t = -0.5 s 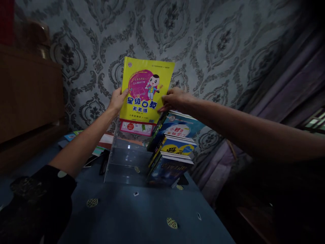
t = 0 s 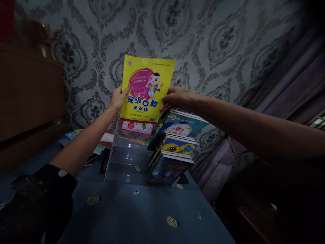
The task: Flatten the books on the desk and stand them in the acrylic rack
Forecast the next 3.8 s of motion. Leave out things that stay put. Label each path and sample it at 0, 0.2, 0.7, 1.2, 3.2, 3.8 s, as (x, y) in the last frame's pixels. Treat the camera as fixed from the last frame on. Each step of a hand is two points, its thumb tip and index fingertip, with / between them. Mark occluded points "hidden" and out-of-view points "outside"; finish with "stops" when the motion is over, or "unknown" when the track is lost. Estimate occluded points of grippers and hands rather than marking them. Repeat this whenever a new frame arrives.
yellow math workbook: (146, 89) (146, 89) (147, 87) (146, 88) (143, 104) (143, 104)
left hand: (132, 86)/(131, 88) (132, 86)/(131, 88) (132, 84)/(131, 85) (132, 85)/(132, 84) (133, 100)/(129, 99) (132, 92)/(130, 100)
right hand: (161, 100)/(156, 98) (163, 92)/(159, 87) (165, 82)/(163, 85) (168, 84)/(171, 72) (138, 154)/(135, 146) (144, 147)/(140, 140)

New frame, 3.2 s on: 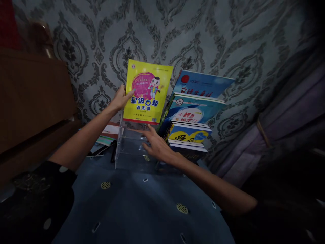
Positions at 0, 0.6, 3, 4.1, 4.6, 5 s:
left hand: (135, 90)/(130, 89) (132, 81)/(132, 90) (133, 85)/(137, 89) (134, 85)/(138, 91) (138, 90)/(139, 89) (139, 97)/(137, 87)
right hand: (144, 144)/(141, 137) (149, 137)/(144, 131) (148, 81)/(153, 81) unknown

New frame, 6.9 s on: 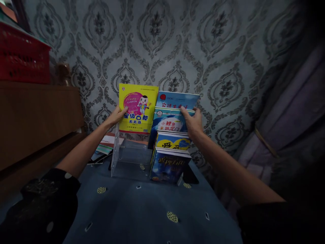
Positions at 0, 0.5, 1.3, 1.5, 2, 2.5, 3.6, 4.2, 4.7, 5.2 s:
reddish-brown and white picture book: (109, 140) (109, 140) (109, 140) (109, 141) (110, 139) (99, 143) (101, 219) (127, 220) (128, 217) (129, 216)
left hand: (130, 106)/(129, 104) (126, 101)/(124, 104) (106, 131)/(104, 131) (107, 141)/(101, 139) (107, 144)/(103, 140) (93, 144)/(92, 145) (72, 211)/(75, 197) (97, 225)/(94, 224) (112, 200)/(115, 187) (116, 202)/(117, 191)
right hand: (181, 107)/(188, 105) (185, 107)/(190, 105) (187, 155)/(193, 143) (159, 188)/(158, 177) (143, 203)/(141, 195) (143, 204)/(140, 200) (134, 223)/(131, 218) (148, 213)/(145, 205) (147, 211)/(143, 198) (149, 208)/(145, 197)

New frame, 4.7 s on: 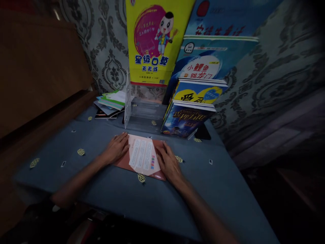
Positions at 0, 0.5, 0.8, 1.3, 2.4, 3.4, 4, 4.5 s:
left hand: (128, 145)/(129, 136) (131, 146)/(132, 139) (130, 146)/(136, 139) (143, 149)/(145, 141) (155, 152)/(159, 143) (158, 174)/(170, 176) (153, 181)/(163, 176) (122, 177)/(134, 170)
right hand: (157, 154)/(155, 146) (159, 152)/(156, 145) (160, 152)/(156, 145) (159, 153)/(156, 144) (166, 145)/(161, 137) (164, 148)/(160, 139) (161, 151)/(159, 141) (161, 151)/(159, 142)

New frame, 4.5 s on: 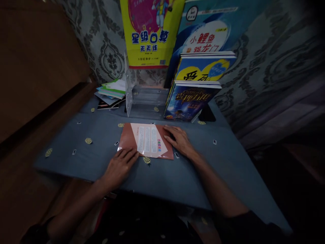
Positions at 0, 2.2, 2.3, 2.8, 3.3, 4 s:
reddish-brown and white picture book: (146, 140) (146, 140) (145, 145) (146, 151) (150, 172) (159, 120)
right hand: (165, 135)/(163, 127) (160, 148)/(160, 138) (161, 148)/(160, 139) (164, 153)/(162, 141) (175, 180)/(171, 166) (167, 145)/(163, 142)

